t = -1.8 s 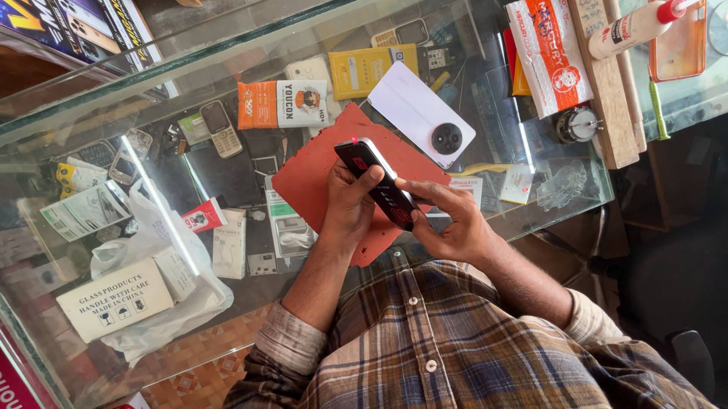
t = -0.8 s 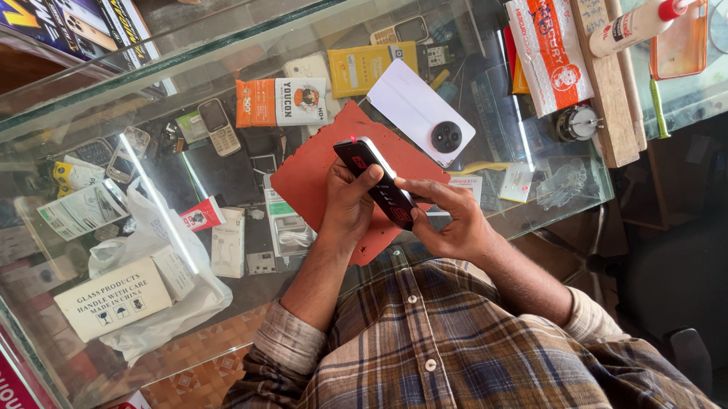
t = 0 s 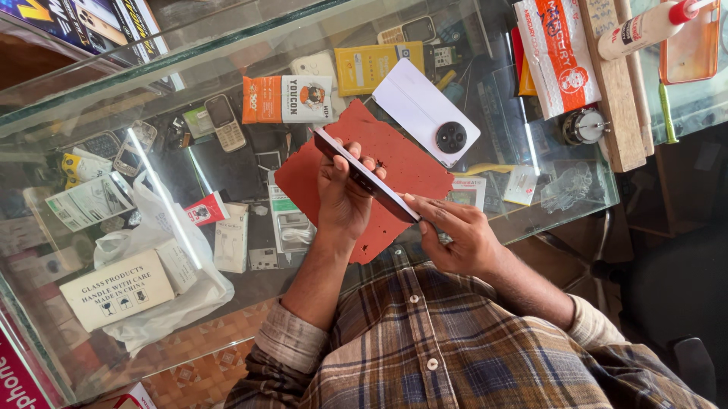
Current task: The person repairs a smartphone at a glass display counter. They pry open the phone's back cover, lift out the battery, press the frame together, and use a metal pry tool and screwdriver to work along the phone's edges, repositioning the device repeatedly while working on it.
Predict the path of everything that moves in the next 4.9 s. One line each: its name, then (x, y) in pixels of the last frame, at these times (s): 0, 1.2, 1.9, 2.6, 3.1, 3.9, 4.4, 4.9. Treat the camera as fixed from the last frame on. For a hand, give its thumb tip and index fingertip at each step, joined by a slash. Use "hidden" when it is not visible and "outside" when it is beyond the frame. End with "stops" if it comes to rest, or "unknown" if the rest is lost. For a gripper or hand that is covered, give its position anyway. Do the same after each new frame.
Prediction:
smartphone with back cover removed: (365, 175) (366, 176) (374, 182) (385, 194) (395, 205) (345, 182) (384, 201) (395, 203)
left hand: (338, 161)/(345, 147) (375, 167)/(349, 148) (404, 197)/(366, 167) (419, 209)/(374, 177) (426, 219)/(379, 183) (336, 180)/(310, 134) (418, 205)/(397, 171) (415, 240)/(361, 165)
right hand: (427, 221)/(412, 196) (423, 208)/(409, 190) (416, 197)/(411, 168) (426, 196)/(421, 182) (436, 209)/(431, 195) (390, 232)/(384, 193) (420, 232)/(424, 172) (423, 214)/(422, 196)

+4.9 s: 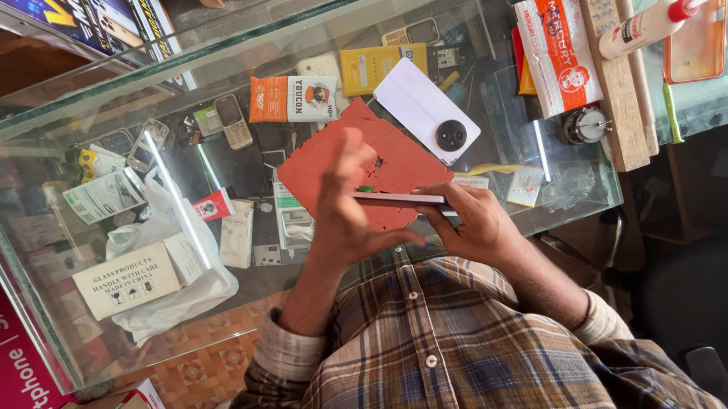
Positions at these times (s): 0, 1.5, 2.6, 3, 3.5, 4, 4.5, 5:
smartphone with back cover removed: (395, 200) (355, 188) (353, 195) (354, 196) (360, 198) stops
left hand: (413, 236)/(360, 159) (351, 178)/(314, 150) (353, 210)/(304, 148) (355, 213)/(303, 151) (363, 211)/(306, 155) (368, 216)/(315, 159) stops
right hand: (422, 211)/(421, 193) (432, 218)/(405, 194) (420, 242)/(421, 231) (411, 256)/(405, 219) (401, 247)/(404, 210) (408, 242)/(407, 216) (401, 238)/(407, 214) (399, 237)/(410, 216)

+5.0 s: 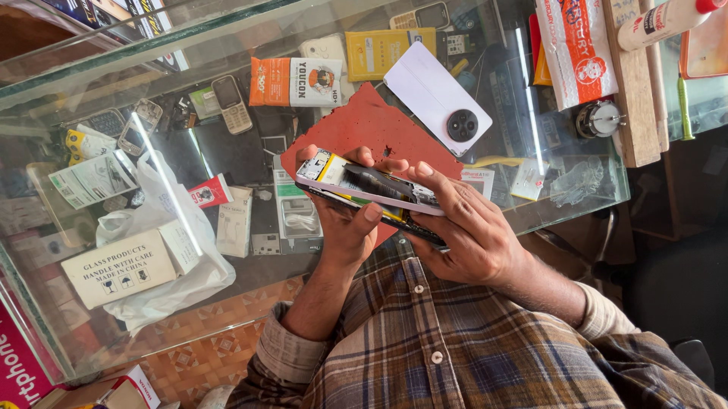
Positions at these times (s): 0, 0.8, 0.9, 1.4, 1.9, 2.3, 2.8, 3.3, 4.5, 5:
smartphone with back cover removed: (371, 192) (372, 191) (371, 191) (372, 191) (372, 195) (373, 197) (372, 194) (365, 189) (394, 178) (387, 182)
left hand: (381, 207)/(321, 147) (380, 208)/(319, 146) (381, 209)/(320, 146) (383, 208)/(325, 146) (386, 217)/(327, 151) (385, 216)/(324, 151) (382, 215)/(324, 149) (356, 209)/(318, 147) (340, 165)/(342, 159) (387, 187)/(380, 171)
right hand: (408, 229)/(420, 209) (412, 230)/(417, 207) (412, 229)/(415, 206) (408, 232)/(416, 210) (411, 237)/(415, 213) (404, 234)/(427, 217) (404, 234)/(426, 215) (409, 251)/(423, 200) (422, 196)/(426, 172) (410, 199)/(406, 168)

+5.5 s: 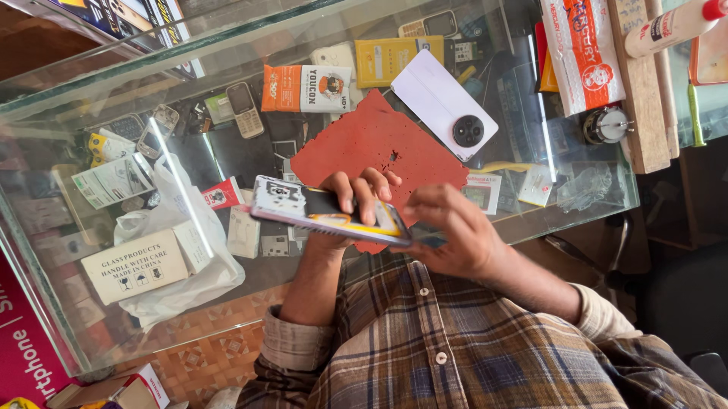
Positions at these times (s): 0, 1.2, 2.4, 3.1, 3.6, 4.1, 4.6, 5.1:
smartphone with back cover removed: (330, 211) (369, 190) (381, 192) (391, 198) (375, 193) (363, 186) (368, 187) (379, 185)
left hand: (345, 219)/(347, 209) (384, 205)/(371, 173) (368, 204)/(366, 186) (379, 211)/(380, 192) (362, 202)/(359, 183) (347, 197)/(341, 180) (353, 200)/(348, 182) (364, 199)/(360, 181)
right hand: (395, 248)/(408, 206) (418, 196)/(423, 185) (420, 201)/(416, 180) (443, 197)/(449, 164) (583, 149)/(586, 147) (631, 115)/(638, 111) (629, 130)/(628, 118) (676, 119)/(693, 112)

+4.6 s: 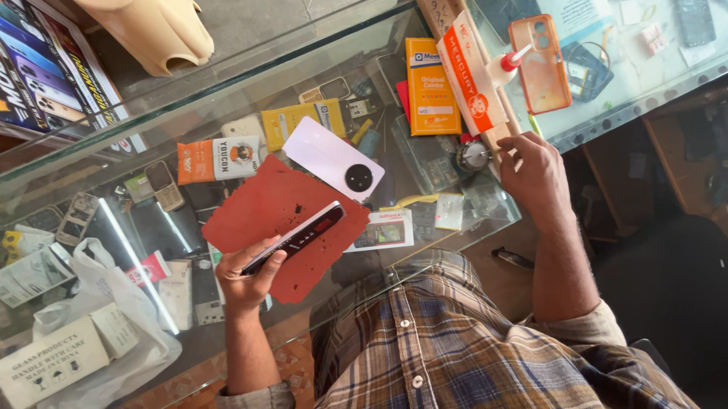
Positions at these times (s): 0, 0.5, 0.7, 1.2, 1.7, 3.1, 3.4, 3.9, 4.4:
smartphone with back cover removed: (293, 239) (302, 234) (307, 235) (316, 236) (317, 235) (318, 230) stops
green screwdriver: (535, 125) (538, 133) (537, 131) (543, 145) (354, 229) (346, 261) (348, 252) (344, 245) (340, 269)
left hand: (281, 253)/(272, 237) (290, 250)/(283, 234) (294, 249)/(289, 233) (307, 253)/(301, 235) (315, 249)/(312, 231) (314, 243)/(312, 226) stops
right hand: (506, 153)/(503, 144) (543, 138)/(553, 131) (544, 134)/(551, 135) (534, 149)/(540, 146) (354, 234)/(348, 227) (337, 246)/(340, 245) (337, 245)/(342, 240) (331, 243)/(342, 233) (330, 257)/(332, 253)

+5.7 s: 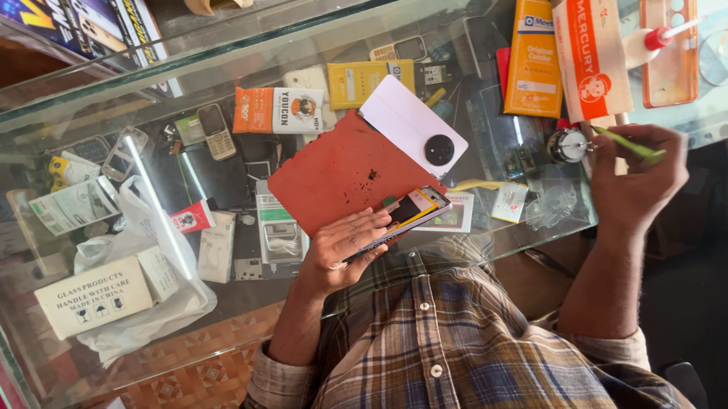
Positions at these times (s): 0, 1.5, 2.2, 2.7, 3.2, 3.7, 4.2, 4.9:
green screwdriver: (628, 143) (549, 155) stops
left hand: (385, 249)/(385, 229) (378, 243)/(376, 226) (381, 247)/(380, 226) (390, 259)/(397, 242) (383, 251)/(384, 229) (384, 251)/(376, 220) (384, 241)/(378, 225) (384, 235)/(382, 217)
right hand: (606, 135)/(635, 125) (518, 208)/(513, 203) (439, 173)/(436, 166) (431, 241)/(411, 193) (438, 225)/(413, 206) (429, 218)/(435, 214) (419, 232)/(415, 216) (406, 228)/(402, 214)

